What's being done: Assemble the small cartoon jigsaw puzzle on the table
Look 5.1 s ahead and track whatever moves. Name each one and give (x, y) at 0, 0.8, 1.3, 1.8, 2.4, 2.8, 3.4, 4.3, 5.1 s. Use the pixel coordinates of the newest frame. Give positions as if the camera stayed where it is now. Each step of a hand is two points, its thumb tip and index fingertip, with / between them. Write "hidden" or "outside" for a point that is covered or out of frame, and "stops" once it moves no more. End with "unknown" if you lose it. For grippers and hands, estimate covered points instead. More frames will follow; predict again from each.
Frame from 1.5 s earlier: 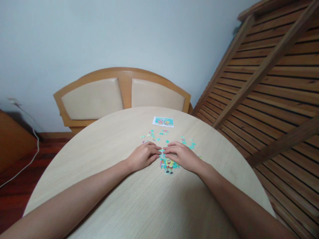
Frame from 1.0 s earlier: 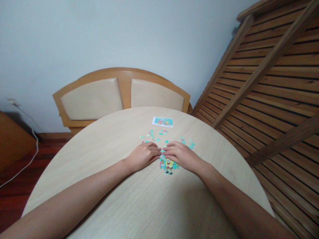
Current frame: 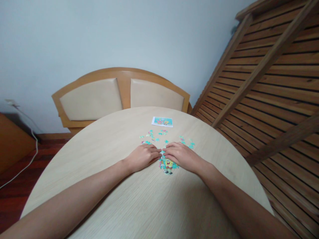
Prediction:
partly assembled cartoon puzzle: (168, 164) (168, 164) (168, 164) (168, 164) (168, 162) (168, 162) (168, 161) (169, 159) (169, 157)
pink puzzle piece: hidden hidden hidden (169, 152) (174, 150) (174, 149) stops
pale turquoise puzzle piece: hidden hidden hidden hidden hidden hidden (148, 143) (153, 149) (158, 157)
left hand: (161, 158)/(162, 157) (161, 160)/(163, 158) (160, 157)/(163, 154) (159, 156)/(162, 154) (159, 166)/(165, 164) (158, 166)/(164, 167) (147, 144)/(150, 143) (153, 151)/(155, 148) (157, 160)/(160, 156)
right hand: (165, 157)/(163, 156) (166, 159)/(164, 159) (166, 165)/(163, 158) (170, 152)/(166, 148) (175, 149)/(174, 150) (175, 149)/(176, 149) (190, 140)/(187, 139) (167, 163)/(163, 155) (167, 159)/(163, 151)

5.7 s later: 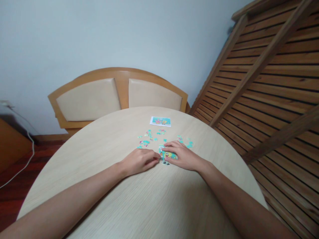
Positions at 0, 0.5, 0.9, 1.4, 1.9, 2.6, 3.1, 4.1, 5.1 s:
pink and turquoise puzzle piece: hidden hidden hidden hidden (142, 142) (142, 141) (142, 142) (153, 152) (157, 154)
left hand: (158, 162)/(160, 160) (160, 165)/(162, 163) (158, 167)/(161, 163) (158, 168)/(160, 169) (158, 169)/(162, 169) (141, 143)/(142, 139) (142, 144)/(143, 141) (154, 149)/(154, 147) (156, 157)/(158, 149)
right hand: (165, 159)/(161, 152) (164, 159)/(160, 152) (164, 159)/(160, 152) (166, 156)/(160, 151) (173, 148)/(172, 148) (175, 146)/(172, 147) (174, 147)/(170, 147) (166, 161)/(161, 154) (165, 161)/(161, 155)

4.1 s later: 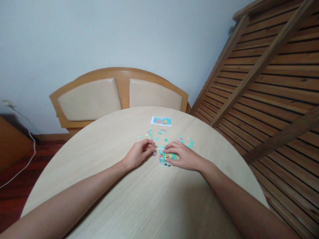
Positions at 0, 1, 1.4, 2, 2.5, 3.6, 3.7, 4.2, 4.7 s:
left hand: (155, 149)/(155, 146) (158, 156)/(159, 149) (159, 157)/(159, 150) (160, 158)/(160, 158) (160, 158)/(160, 160) (150, 149)/(150, 149) (151, 150)/(151, 151) (151, 151)/(153, 150) (152, 152)/(155, 150)

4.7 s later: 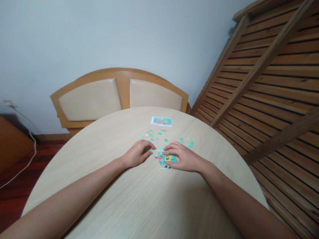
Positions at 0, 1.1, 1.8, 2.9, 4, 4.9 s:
turquoise puzzle piece: (152, 151) (157, 152) (157, 152) (156, 156) hidden hidden
left hand: (152, 152)/(155, 150) (157, 152)/(157, 151) (157, 153)/(157, 152) (154, 160)/(157, 159) (154, 160)/(155, 160) (154, 160)/(159, 159)
right hand: (167, 164)/(162, 156) (166, 165)/(161, 157) (166, 165)/(161, 158) (164, 164)/(161, 158) (173, 137)/(168, 137) (179, 148)/(177, 144)

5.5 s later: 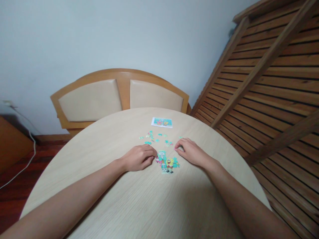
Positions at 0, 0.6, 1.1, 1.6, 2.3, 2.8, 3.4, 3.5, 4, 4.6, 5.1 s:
pink puzzle piece: (176, 149) (169, 151) (160, 154) (160, 156) stops
left hand: (152, 158)/(159, 159) (155, 155)/(159, 156) (159, 154)/(159, 157) (161, 155)/(159, 156) (160, 161)/(158, 162) (157, 159)/(159, 157) (157, 158)/(157, 160) (156, 158)/(157, 160) (153, 155)/(154, 157) (155, 158)/(157, 157) (157, 160)/(160, 159)
right hand: (176, 149)/(176, 150) (168, 151)/(168, 152) (159, 157)/(160, 155) (160, 158)/(161, 152) (160, 157)/(160, 140) (163, 165)/(158, 150) (164, 164)/(159, 157) stops

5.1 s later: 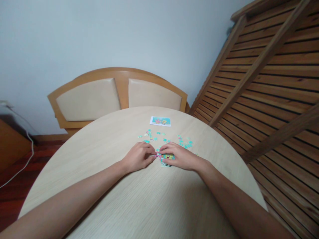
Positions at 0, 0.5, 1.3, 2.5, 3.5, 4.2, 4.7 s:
pink puzzle piece: hidden (182, 151) (181, 154) (160, 157) (160, 157) (161, 158) (182, 140)
left hand: (156, 157)/(158, 157) (156, 157)/(159, 158) (156, 158)/(159, 159) (156, 158)/(159, 159) (158, 162)/(161, 158) (158, 166)/(161, 163) (158, 164)/(162, 163)
right hand: (162, 161)/(157, 155) (183, 149)/(183, 149) (182, 154)/(183, 154) (158, 158)/(159, 158) (162, 157)/(159, 157) (162, 158)/(161, 160) (182, 140)/(180, 141)

